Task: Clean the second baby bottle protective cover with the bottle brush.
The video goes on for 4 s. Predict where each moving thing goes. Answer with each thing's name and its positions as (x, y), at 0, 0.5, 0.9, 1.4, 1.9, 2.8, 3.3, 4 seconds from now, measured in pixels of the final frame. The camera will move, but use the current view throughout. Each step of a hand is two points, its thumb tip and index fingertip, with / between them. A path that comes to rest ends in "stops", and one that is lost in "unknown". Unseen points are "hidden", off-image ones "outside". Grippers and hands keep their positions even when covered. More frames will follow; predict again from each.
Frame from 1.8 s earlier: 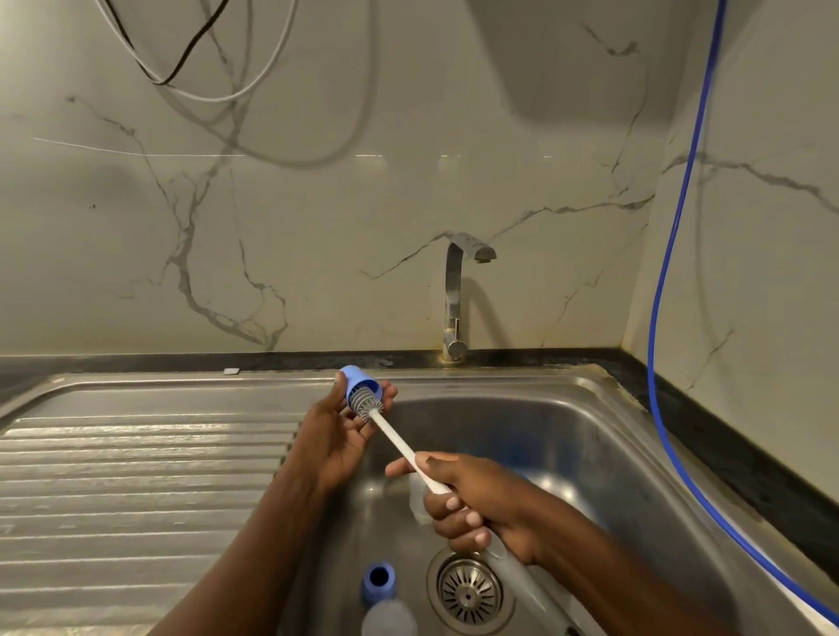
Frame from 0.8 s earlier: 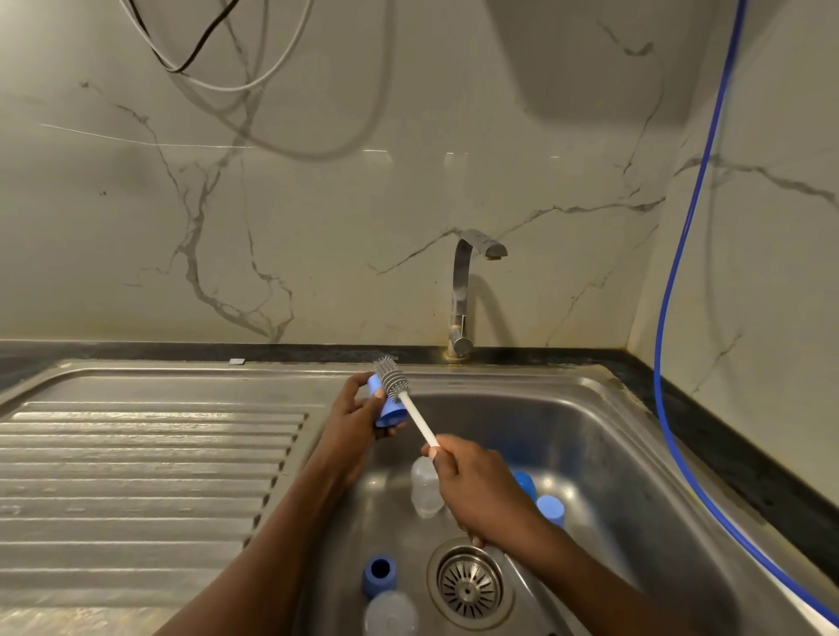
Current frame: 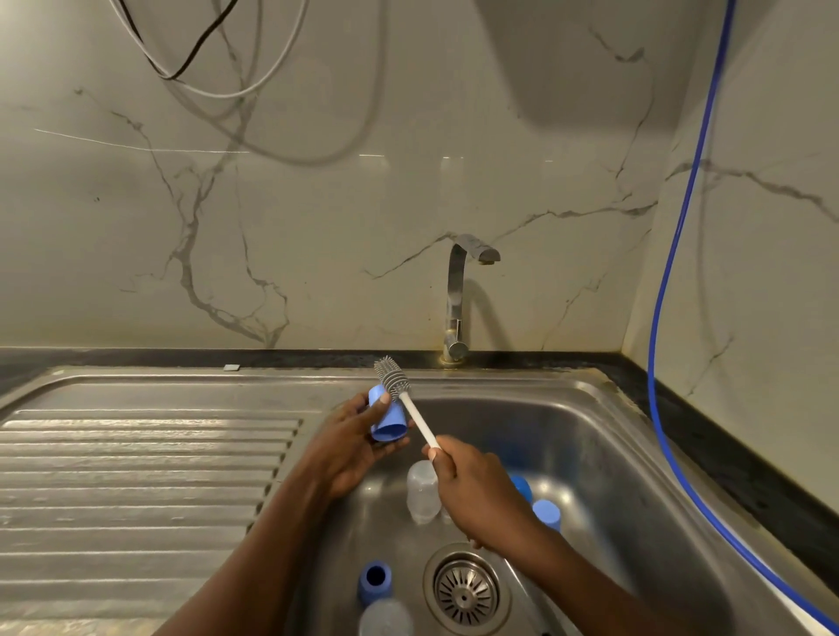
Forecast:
light blue bottle cover: (388, 414) (367, 395) (381, 406) (387, 398) (353, 406) (373, 398) (375, 407) (360, 411)
white and gray bottle brush: (435, 447) (430, 454) (431, 446) (442, 442) (424, 467) (432, 452) (449, 448) (430, 460)
left hand: (390, 397)/(395, 393) (367, 397)/(374, 389) (392, 393)/(395, 400) (380, 392)/(392, 394) (357, 395)/(362, 399) (361, 385)/(388, 396) (381, 431)/(379, 392) (370, 423)/(371, 393)
right hand: (437, 441)/(425, 454) (430, 449)/(418, 456) (431, 440)/(421, 448) (442, 438)/(430, 448) (422, 461)/(413, 470) (432, 448)/(418, 456) (453, 446)/(440, 460) (424, 455)/(423, 470)

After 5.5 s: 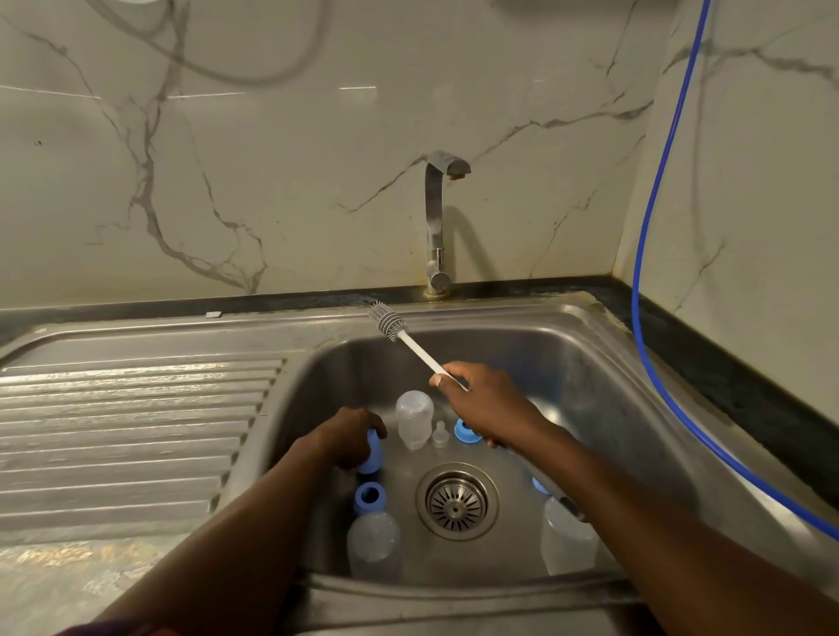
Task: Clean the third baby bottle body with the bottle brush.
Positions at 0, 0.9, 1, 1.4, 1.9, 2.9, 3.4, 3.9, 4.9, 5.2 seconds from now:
white and gray bottle brush: (448, 376) (456, 379) (477, 380) (534, 356) (516, 368) (463, 367) (464, 377) (452, 386) (439, 383) (428, 384)
clear baby bottle body: (568, 538) (568, 538) (568, 538) (568, 538) (571, 522) (325, 335) (314, 326) (339, 330) (362, 330) (375, 338)
left hand: (362, 456)/(381, 428) (361, 469)/(380, 414) (356, 463)/(373, 396) (540, 521)/(559, 454) (563, 535)/(585, 480) (309, 317)/(307, 320) (298, 318)/(312, 322) (339, 318)/(336, 321) (362, 319)/(373, 330) (373, 334)/(383, 341)
right hand: (440, 374)/(435, 384) (445, 379)/(444, 393) (467, 382)/(469, 396) (525, 357)/(520, 362) (506, 367)/(500, 368) (454, 369)/(447, 377) (455, 381)/(451, 391) (444, 393)/(443, 405) (430, 382)/(439, 389) (427, 380)/(432, 397)

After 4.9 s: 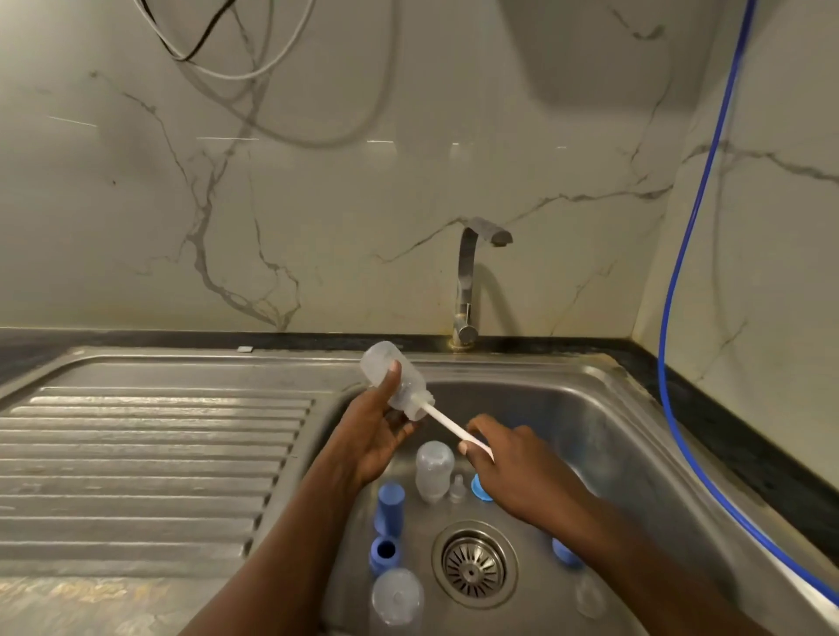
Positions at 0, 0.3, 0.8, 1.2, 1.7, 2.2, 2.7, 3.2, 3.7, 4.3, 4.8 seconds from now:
white and gray bottle brush: (472, 439) (461, 439) (460, 437) (447, 448) (454, 447) (452, 452) (438, 455) (431, 459) (438, 463) (450, 452) (435, 445)
clear baby bottle body: (397, 379) (408, 388) (408, 386) (401, 392) (405, 399) (403, 403) (391, 385) (389, 404) (396, 406) (406, 400) (398, 387)
left hand: (399, 369)/(404, 379) (406, 384)/(413, 390) (390, 391)/(403, 386) (398, 379)/(408, 386) (380, 370)/(408, 389) (388, 387)/(396, 396) (375, 354)/(404, 374) (386, 366)/(414, 394) (380, 366)/(405, 397) (384, 387)/(398, 394) (374, 361)/(406, 376)
right hand: (464, 438)/(471, 445) (461, 435)/(463, 452) (464, 436)/(467, 460) (451, 445)/(436, 464) (457, 444)/(459, 463) (454, 447)/(449, 466) (431, 439)/(411, 461) (435, 451)/(420, 473) (436, 459)/(438, 479) (450, 445)/(451, 460) (436, 443)/(420, 466)

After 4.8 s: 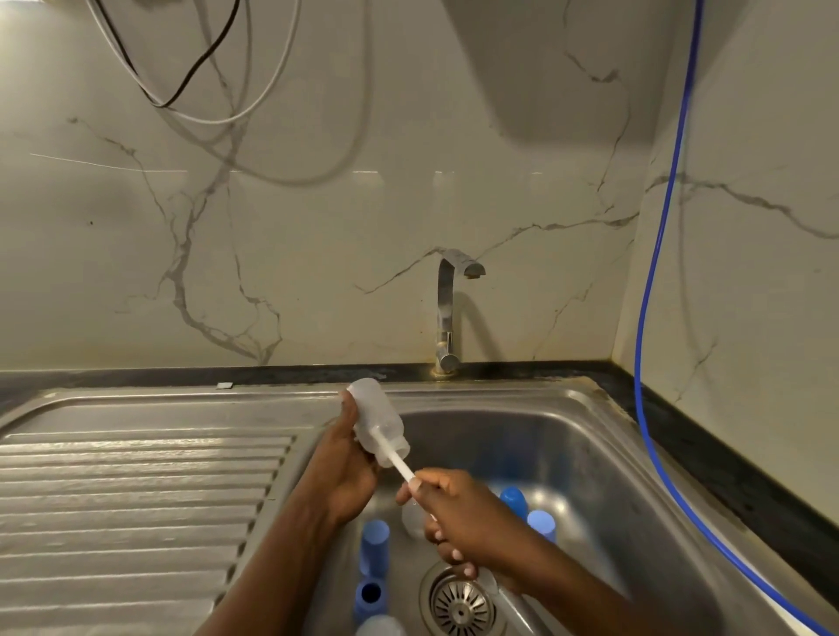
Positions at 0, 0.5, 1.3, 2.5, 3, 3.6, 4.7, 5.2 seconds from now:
clear baby bottle body: (378, 421) (373, 411) (374, 418) (355, 412) (362, 421) (377, 419) (337, 399) (359, 416)
left hand: (353, 395)/(387, 408) (342, 389)/(403, 411) (348, 401)/(378, 411) (342, 389)/(386, 404) (349, 394)/(388, 414) (344, 399)/(402, 421) (351, 408)/(385, 405) (329, 385)/(371, 395)
right hand: (415, 479)/(400, 505) (409, 468)/(385, 491) (419, 474)/(410, 497) (404, 475)/(377, 502) (408, 484)/(395, 511) (422, 479)/(414, 500) (398, 461)/(367, 486) (414, 466)/(411, 489)

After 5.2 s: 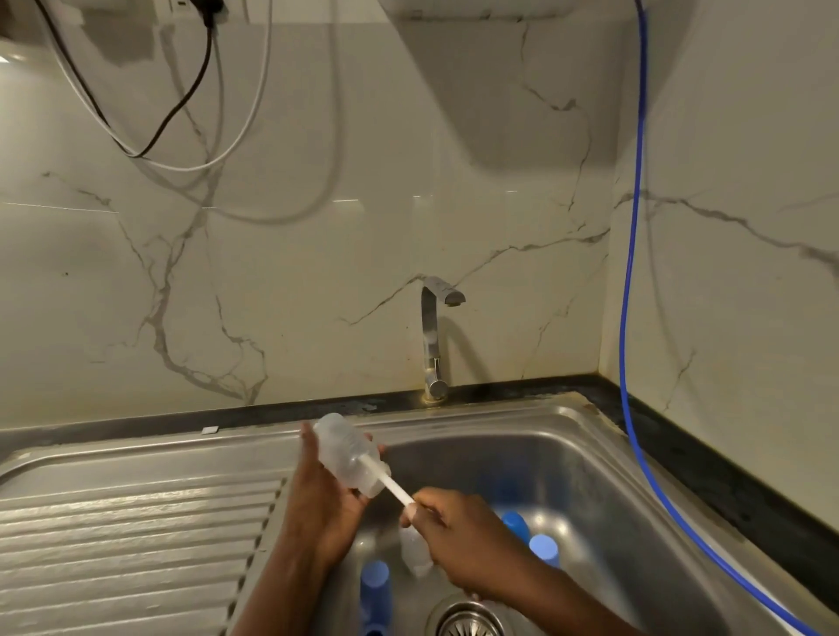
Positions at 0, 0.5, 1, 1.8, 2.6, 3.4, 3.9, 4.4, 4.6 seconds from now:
white and gray bottle brush: (412, 504) (428, 507) (425, 518) (429, 504) (427, 526) (431, 517) (432, 523) (420, 530) (423, 540)
clear baby bottle body: (349, 454) (337, 455) (323, 441) (316, 436) (330, 428) (340, 424) (323, 425) (309, 434) (310, 437)
left hand: (316, 424)/(361, 430) (349, 442)/(335, 444) (327, 439)/(323, 431) (311, 442)/(316, 434) (323, 443)/(344, 442) (348, 442)/(363, 436) (324, 432)/(350, 434) (328, 435)/(357, 434) (331, 440)/(352, 443)
right hand: (407, 503)/(406, 528) (425, 505)/(430, 509) (430, 508)/(420, 533) (431, 495)/(441, 520) (421, 512)/(413, 544) (427, 508)/(424, 538) (423, 504)/(405, 537) (411, 509)/(401, 544) (417, 524)/(409, 555)

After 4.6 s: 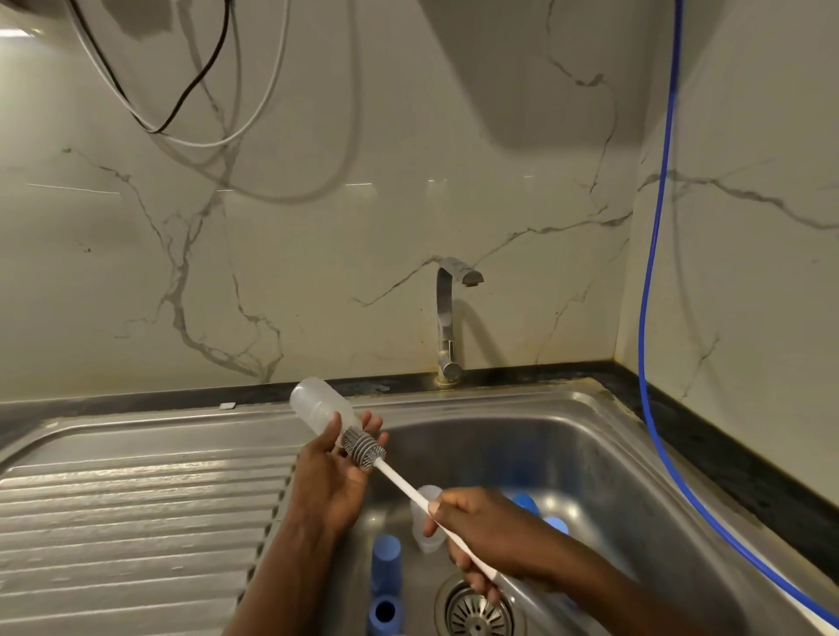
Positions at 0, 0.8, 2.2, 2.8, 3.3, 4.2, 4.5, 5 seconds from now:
white and gray bottle brush: (438, 517) (445, 495) (459, 464) (420, 514) (448, 466) (450, 466) (426, 510) (449, 469)
clear baby bottle body: (326, 414) (344, 422) (391, 422) (326, 440) (395, 436) (399, 435) (325, 444) (385, 441)
left hand: (347, 418)/(368, 421) (354, 427)/(327, 401) (384, 426)/(379, 400) (308, 419)/(321, 419) (382, 418)/(384, 417) (393, 423)/(389, 420) (319, 426)/(329, 420) (391, 427)/(392, 423)
right hand: (433, 501)/(424, 530) (443, 492)/(410, 449) (455, 478)/(438, 430) (420, 524)/(380, 487) (439, 471)/(419, 424) (446, 468)/(423, 426) (426, 514)/(391, 475) (445, 471)/(417, 432)

